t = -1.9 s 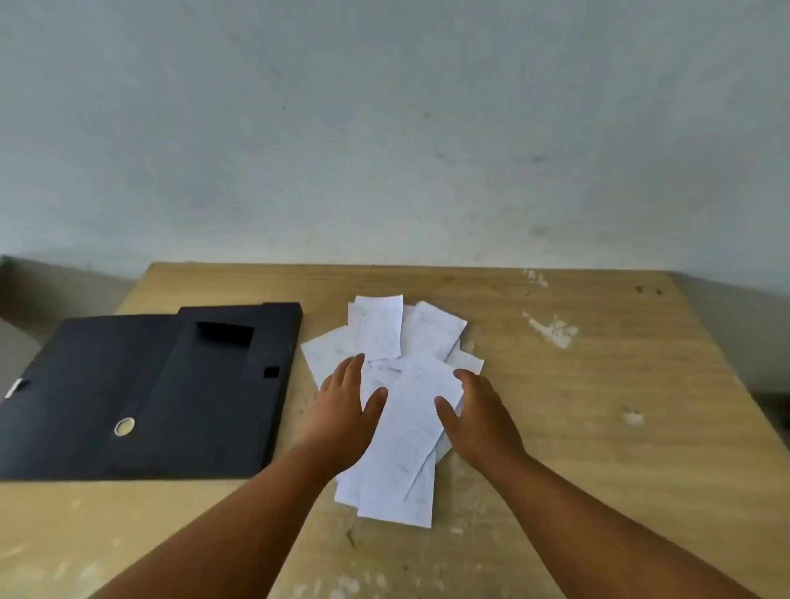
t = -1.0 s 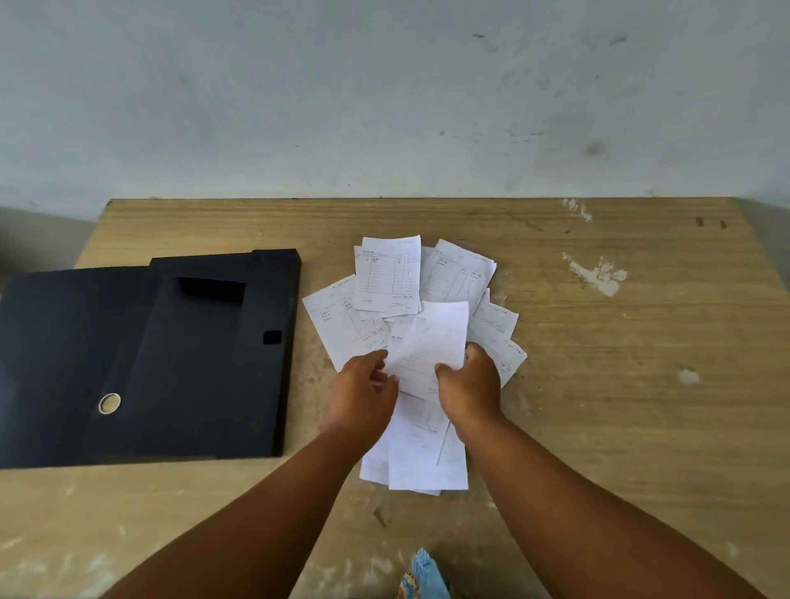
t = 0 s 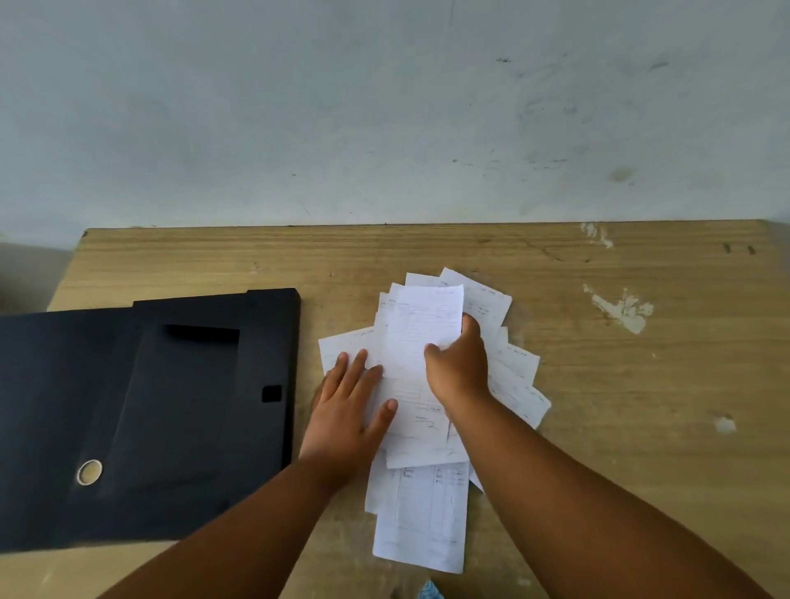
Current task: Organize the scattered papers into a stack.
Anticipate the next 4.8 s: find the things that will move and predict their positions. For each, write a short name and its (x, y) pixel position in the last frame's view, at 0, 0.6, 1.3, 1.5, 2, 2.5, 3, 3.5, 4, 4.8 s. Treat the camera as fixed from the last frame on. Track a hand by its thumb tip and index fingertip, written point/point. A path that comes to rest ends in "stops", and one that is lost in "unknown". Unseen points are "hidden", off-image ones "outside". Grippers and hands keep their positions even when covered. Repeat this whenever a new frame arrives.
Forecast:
white paper receipts: (417, 395) (414, 404) (419, 410) (443, 405) (439, 396) (428, 392) (426, 393) (432, 385) (451, 406) (424, 434)
left hand: (392, 395)/(376, 360) (383, 387)/(348, 354) (393, 408)/(367, 364) (417, 417)/(381, 362) (425, 404)/(398, 338) (418, 404)/(394, 336) (410, 406)/(389, 340) (404, 400)/(378, 332) (409, 435)/(363, 362) (410, 449)/(366, 397)
right hand: (435, 345)/(458, 314) (430, 370)/(433, 348) (440, 371)/(437, 353) (487, 365)/(483, 349) (471, 336)/(486, 327) (445, 335)/(462, 320) (438, 336)/(469, 317) (454, 325)/(453, 311) (490, 389)/(484, 373) (418, 446)/(440, 406)

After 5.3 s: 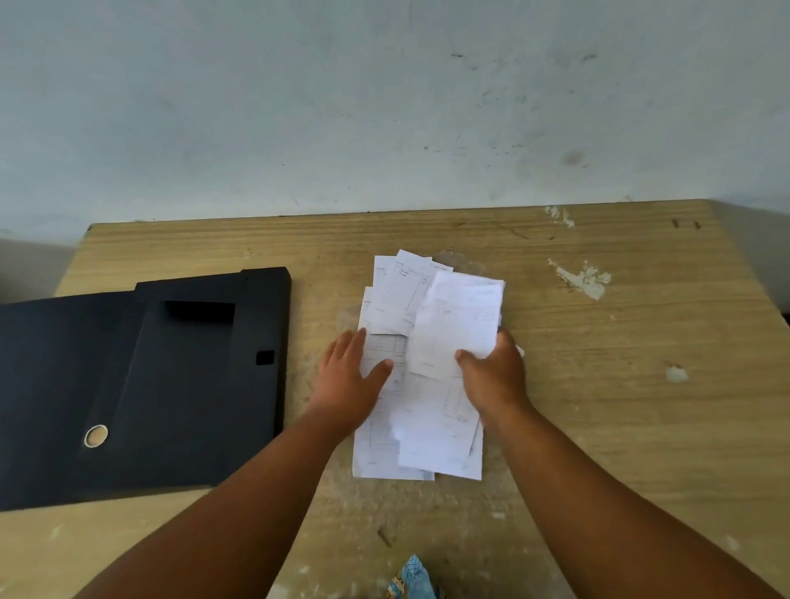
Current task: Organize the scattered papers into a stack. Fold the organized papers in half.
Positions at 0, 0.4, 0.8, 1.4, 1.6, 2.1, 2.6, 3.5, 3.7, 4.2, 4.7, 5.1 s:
white paper receipts: (430, 368) (429, 371) (411, 365) (404, 366) (402, 363) (402, 368) (397, 370) (401, 366) (402, 345) (429, 245) (429, 282) (438, 294)
left hand: (388, 356)/(362, 324) (413, 365)/(385, 329) (391, 355)/(368, 331) (388, 344)/(341, 310) (380, 328)/(334, 290) (381, 353)/(354, 316) (391, 398)/(360, 336) (390, 387)/(342, 330) (396, 369)/(355, 334) (397, 300)/(399, 281) (408, 335)/(396, 315) (410, 342)/(400, 326)
right hand: (462, 352)/(473, 331) (471, 358)/(472, 336) (439, 351)/(461, 335) (432, 311)/(445, 306) (415, 292)/(440, 288) (417, 318)/(450, 310) (403, 355)/(422, 348) (425, 358)/(419, 345) (425, 343)/(419, 332) (447, 285)/(450, 264) (441, 328)/(457, 304) (446, 333)/(453, 321)

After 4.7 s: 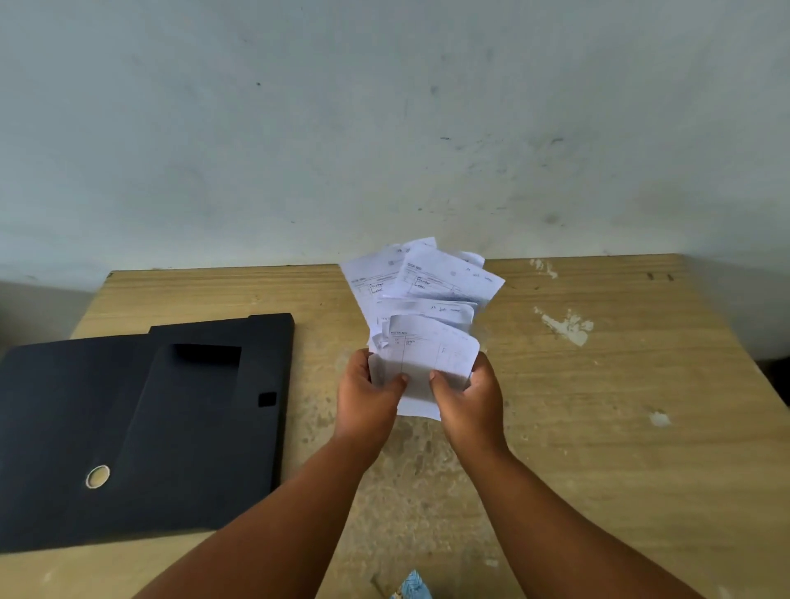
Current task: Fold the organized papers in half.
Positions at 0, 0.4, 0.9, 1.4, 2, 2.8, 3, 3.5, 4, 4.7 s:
white paper receipts: (422, 329) (431, 340) (428, 339) (431, 351) (434, 366) (427, 388) (426, 392) (423, 392) (426, 384) (422, 385)
left hand: (403, 378)/(392, 359) (405, 385)/(396, 370) (412, 374)/(393, 353) (419, 371)/(396, 349) (413, 342)/(410, 344) (406, 323)/(404, 345) (397, 336)/(403, 344) (407, 362)/(409, 356) (402, 375)/(407, 364) (406, 387)/(361, 346)
right hand: (434, 372)/(448, 349) (438, 377)/(444, 365) (439, 374)/(440, 362) (441, 379)/(450, 356) (464, 353)/(447, 354) (459, 330)/(440, 348) (450, 340)/(443, 351) (451, 363)/(439, 355) (450, 384)/(446, 369) (450, 387)/(447, 388)

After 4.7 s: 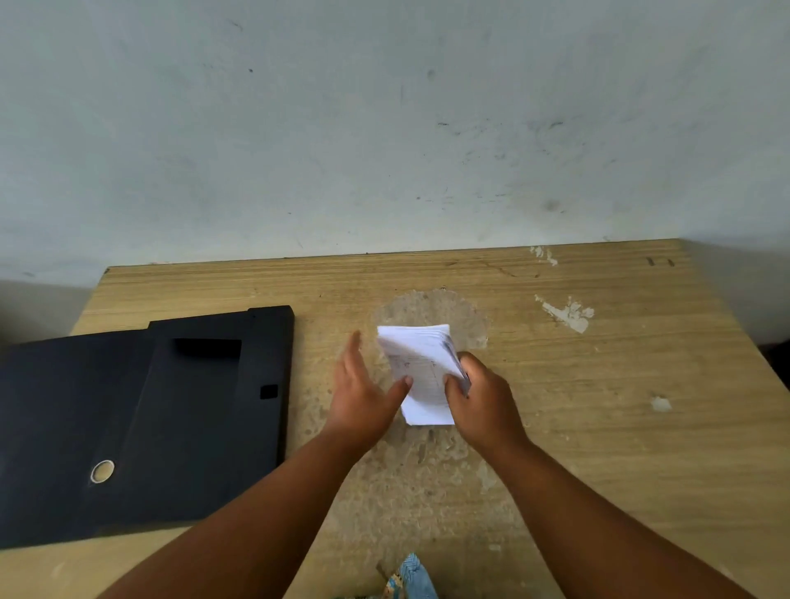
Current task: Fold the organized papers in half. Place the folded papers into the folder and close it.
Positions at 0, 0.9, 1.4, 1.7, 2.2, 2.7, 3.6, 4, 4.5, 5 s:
white paper receipts: (423, 374) (425, 378) (425, 391) (427, 389) (425, 389) (426, 380) (429, 368) (432, 383) (386, 376) (161, 384)
left hand: (407, 376)/(362, 337) (394, 374)/(396, 363) (376, 359)/(388, 379) (381, 360)/(392, 380) (383, 390)/(384, 377) (388, 386)/(385, 375) (402, 369)/(410, 356) (403, 391)/(406, 381) (361, 380)/(367, 373) (164, 385)/(172, 379)
right hand: (452, 376)/(449, 377) (451, 366)/(448, 362) (469, 367)/(449, 376) (468, 367)/(452, 376) (464, 397)/(458, 383) (463, 397)/(462, 381) (456, 373)/(448, 368) (451, 399)/(448, 410) (413, 376)/(411, 372) (229, 379)/(225, 378)

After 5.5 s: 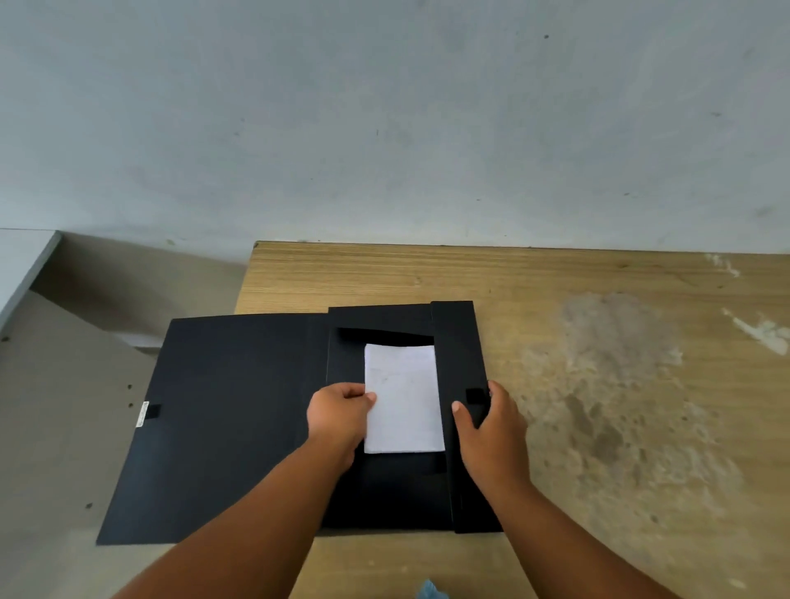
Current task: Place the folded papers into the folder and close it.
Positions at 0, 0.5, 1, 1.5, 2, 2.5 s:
white paper receipts: (404, 399) (427, 398) (405, 416) (405, 416) (405, 416) hidden
black box folder: (302, 417) (302, 417) (302, 417) (318, 417) (360, 398) (415, 408)
left hand: (367, 395)/(369, 392) (411, 391)/(406, 385) (227, 395)/(192, 394) (80, 424)/(102, 432) (317, 391)/(317, 336) (377, 435)/(348, 377)
right hand: (459, 401)/(488, 381) (455, 404)/(486, 382) (328, 418)/(343, 377) (161, 449)/(200, 403) (309, 333)/(306, 338) (477, 418)/(489, 385)

